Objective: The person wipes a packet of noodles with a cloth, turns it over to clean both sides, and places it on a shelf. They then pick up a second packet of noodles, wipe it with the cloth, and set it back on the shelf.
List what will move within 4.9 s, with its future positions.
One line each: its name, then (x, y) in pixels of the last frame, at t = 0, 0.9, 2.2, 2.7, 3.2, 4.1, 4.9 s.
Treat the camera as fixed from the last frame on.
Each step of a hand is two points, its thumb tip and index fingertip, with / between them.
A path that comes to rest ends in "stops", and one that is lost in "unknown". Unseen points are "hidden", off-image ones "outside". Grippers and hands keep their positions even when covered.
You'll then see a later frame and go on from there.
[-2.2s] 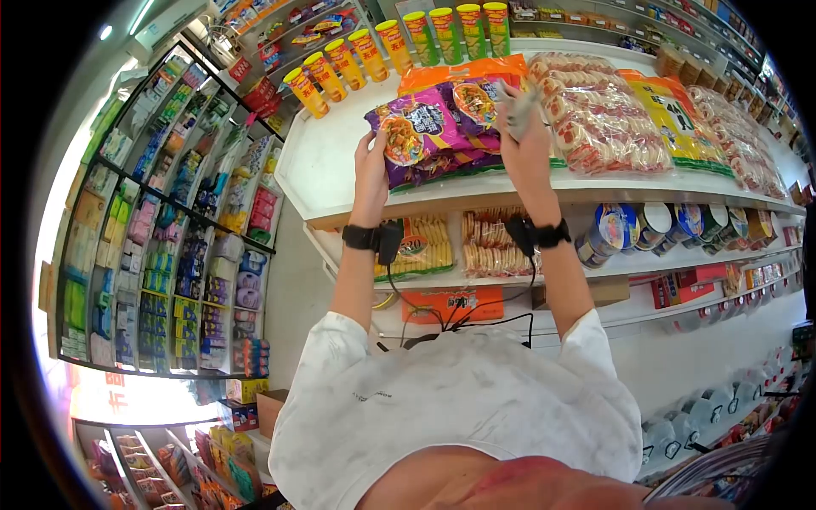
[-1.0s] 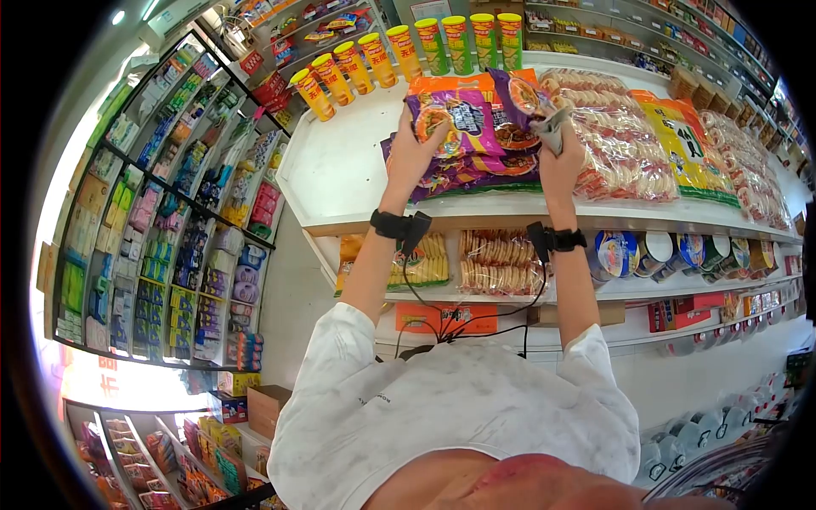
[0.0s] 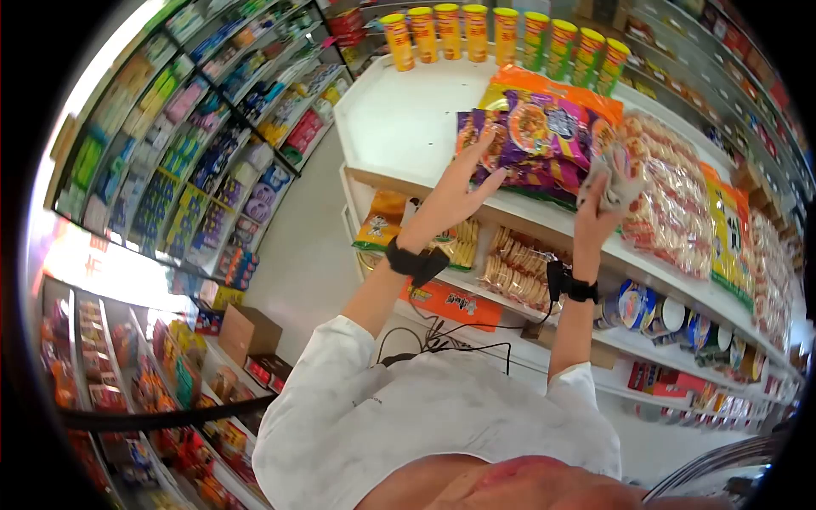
grey cloth: (615, 181) (339, 244) (222, 473) outside outside (181, 431) (187, 401)
purple noodle packet: hidden hidden outside outside outside (196, 456) (181, 418)
left hand: (503, 177)/(494, 134) (189, 426)/(192, 420) outside outside outside (196, 468)/(196, 460) (176, 435)/(178, 424)
right hand: (594, 177)/(613, 154) (328, 230)/(337, 217) (213, 476)/(221, 478) outside outside (180, 438)/(184, 437) (188, 411)/(190, 409)

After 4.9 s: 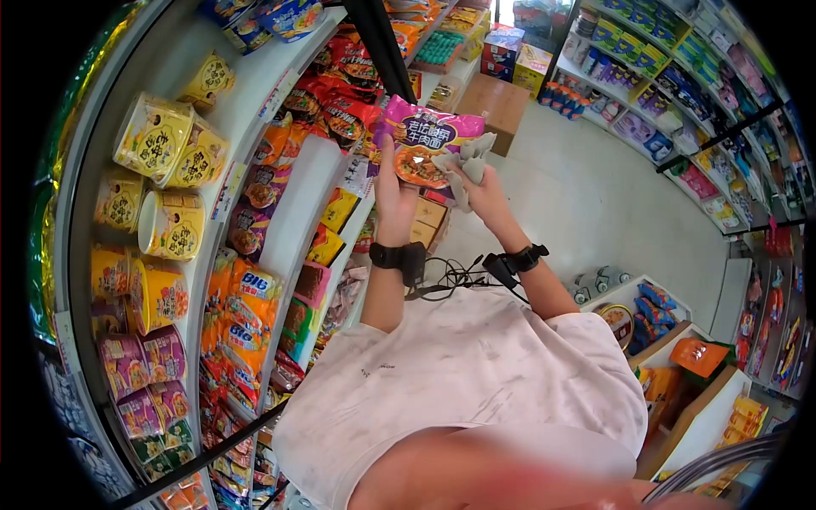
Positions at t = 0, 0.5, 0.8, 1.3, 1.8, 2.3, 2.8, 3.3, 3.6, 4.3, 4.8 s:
grey cloth: (467, 163) (463, 152) (501, 131) (493, 140) (505, 131) (520, 132) (481, 153) (503, 146) (497, 163) (435, 178) (485, 121)
purple noodle packet: (423, 148) (404, 133) (398, 136) (416, 152) (454, 183) (452, 177) (419, 169) (448, 180) (447, 181) (448, 130) (437, 175)
left hand: (383, 140)/(404, 135) (358, 141)/(375, 123) (352, 142)/(361, 126) (381, 142)/(383, 130) (450, 166)/(453, 152) (426, 148)/(436, 156) (379, 141)/(384, 135) (414, 146)/(420, 149) (418, 139)/(419, 136) (405, 144)/(435, 127) (390, 138)/(430, 127)
right hand: (449, 170)/(448, 165) (448, 163)/(444, 157) (520, 112)/(503, 109) (486, 145)/(483, 141) (477, 135)/(476, 139) (489, 125)/(491, 119) (450, 161)/(460, 160) (490, 141)/(488, 144) (469, 173)/(473, 166) (429, 183)/(428, 136) (466, 131)/(461, 125)

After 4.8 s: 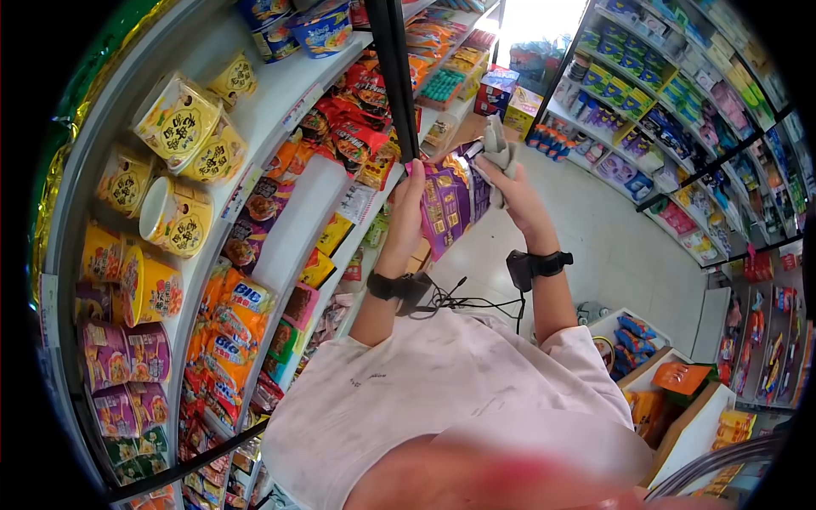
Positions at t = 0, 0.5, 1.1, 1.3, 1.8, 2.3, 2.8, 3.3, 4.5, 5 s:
grey cloth: (497, 153) (517, 147) (455, 182) (428, 199) (400, 233) (456, 219) (567, 248) (633, 262) (587, 297) (623, 399)
purple noodle packet: (453, 198) (458, 200) (403, 204) (374, 208) (353, 214) (410, 195) (532, 206) (594, 227) (555, 316) (594, 393)
left hand: (417, 159)/(450, 154) (451, 183)/(443, 174) (388, 183)/(389, 174) (355, 187)/(355, 179) (328, 200)/(332, 188) (372, 192)/(415, 188) (518, 242)/(520, 213) (588, 215)/(578, 207) (573, 283)/(566, 289) (615, 369)/(604, 371)
right hand: (481, 160)/(475, 155) (498, 149)/(494, 147) (441, 191)/(438, 188) (408, 208)/(412, 209) (381, 247)/(387, 238) (470, 229)/(458, 192) (580, 225)/(562, 224) (630, 257)/(622, 263) (596, 300)/(607, 292) (603, 411)/(628, 398)

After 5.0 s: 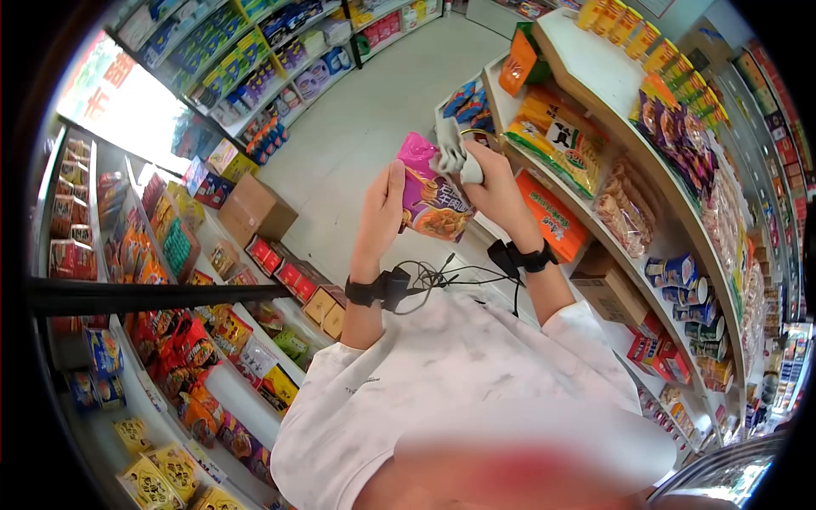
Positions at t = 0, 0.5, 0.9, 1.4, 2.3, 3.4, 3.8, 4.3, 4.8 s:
grey cloth: (454, 153) (587, 184) (621, 201) (657, 215) (620, 183) (727, 260) (741, 264) (732, 242) (669, 167)
purple noodle packet: (431, 191) (538, 162) (584, 169) (614, 163) (596, 137) (731, 230) (725, 224) (724, 213) hidden
left hand: (400, 164)/(413, 173) (508, 136)/(520, 137) (580, 147)/(579, 149) (609, 143)/(609, 143) (579, 127)/(578, 124) (734, 233)/(733, 218) (735, 223)/(732, 206) (723, 215)/(724, 214) (483, 191)/(504, 131)
right hand: (463, 180)/(454, 146) (592, 184)/(579, 183) (617, 197)/(612, 190) (651, 206)/(648, 204) (608, 175)/(607, 173) (722, 246)/(727, 246) (735, 252)/(737, 253) (721, 234)/(731, 236) (671, 176)/(677, 164)

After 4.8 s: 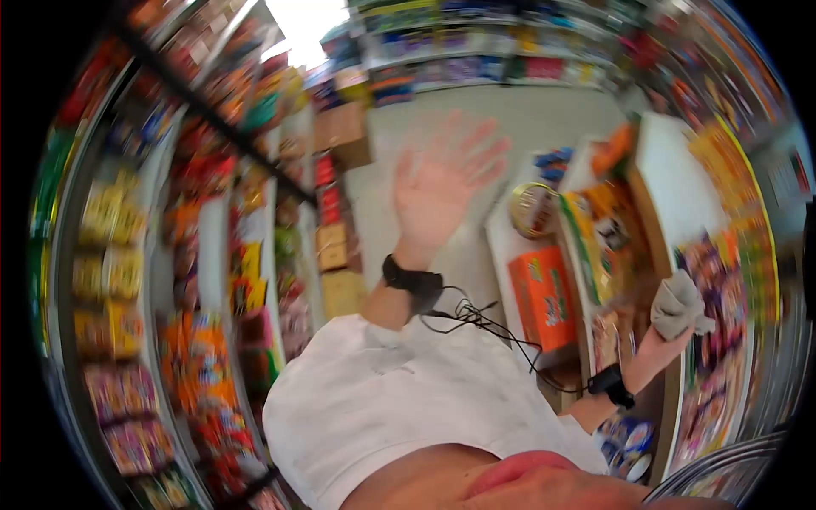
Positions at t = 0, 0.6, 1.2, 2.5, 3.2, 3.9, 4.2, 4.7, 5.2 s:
grey cloth: (680, 306) (399, 146) (267, 169) (202, 243) (194, 236) (226, 159) (234, 149) (225, 161) (227, 186)
purple noodle packet: hidden (186, 261) (186, 261) (191, 261) (180, 252) (218, 200) (225, 196) (218, 213) (210, 222)
left hand: (407, 140)/(466, 116) (230, 228)/(237, 228) (197, 257)/(204, 252) (190, 271)/(191, 265) (185, 256)/(188, 257) (185, 229)/(202, 215) (205, 199)/(209, 199) (197, 215)/(199, 213) (188, 230)/(195, 227)
right hand: (675, 315)/(691, 309) (406, 136)/(400, 133) (267, 158)/(262, 166) (196, 230)/(194, 238) (186, 222)/(184, 234) (223, 173)/(221, 177) (226, 161)/(229, 160) (216, 170)/(219, 169) (221, 200)/(227, 199)

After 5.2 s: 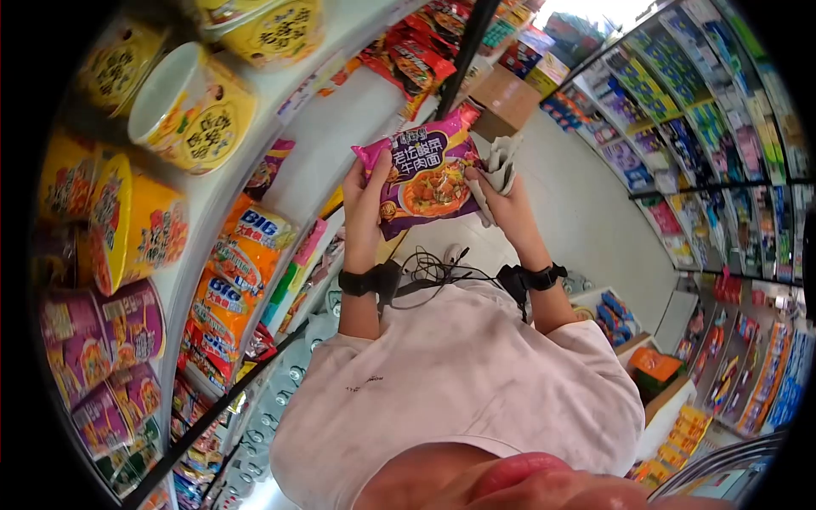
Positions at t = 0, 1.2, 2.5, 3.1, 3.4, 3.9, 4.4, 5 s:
grey cloth: (495, 168) (654, 239) (659, 230) (643, 296) (656, 318) (663, 380) (658, 408) (647, 420)
purple noodle packet: (423, 172) (640, 217) (626, 217) (609, 254) (624, 281) (642, 334) (646, 367) (654, 404)
left hand: (385, 152)/(390, 148) (637, 194)/(629, 184) (622, 190)/(632, 196) (599, 230)/(595, 224) (618, 255)/(615, 248) (647, 317)/(643, 304) (651, 357)/(652, 346) (647, 395)/(648, 377)
right hand: (472, 173)/(474, 176) (646, 237)/(639, 225) (651, 222)/(652, 202) (650, 282)/(639, 269) (672, 328)/(661, 304) (675, 390)/(672, 366) (667, 416)/(665, 394) (648, 408)/(653, 402)

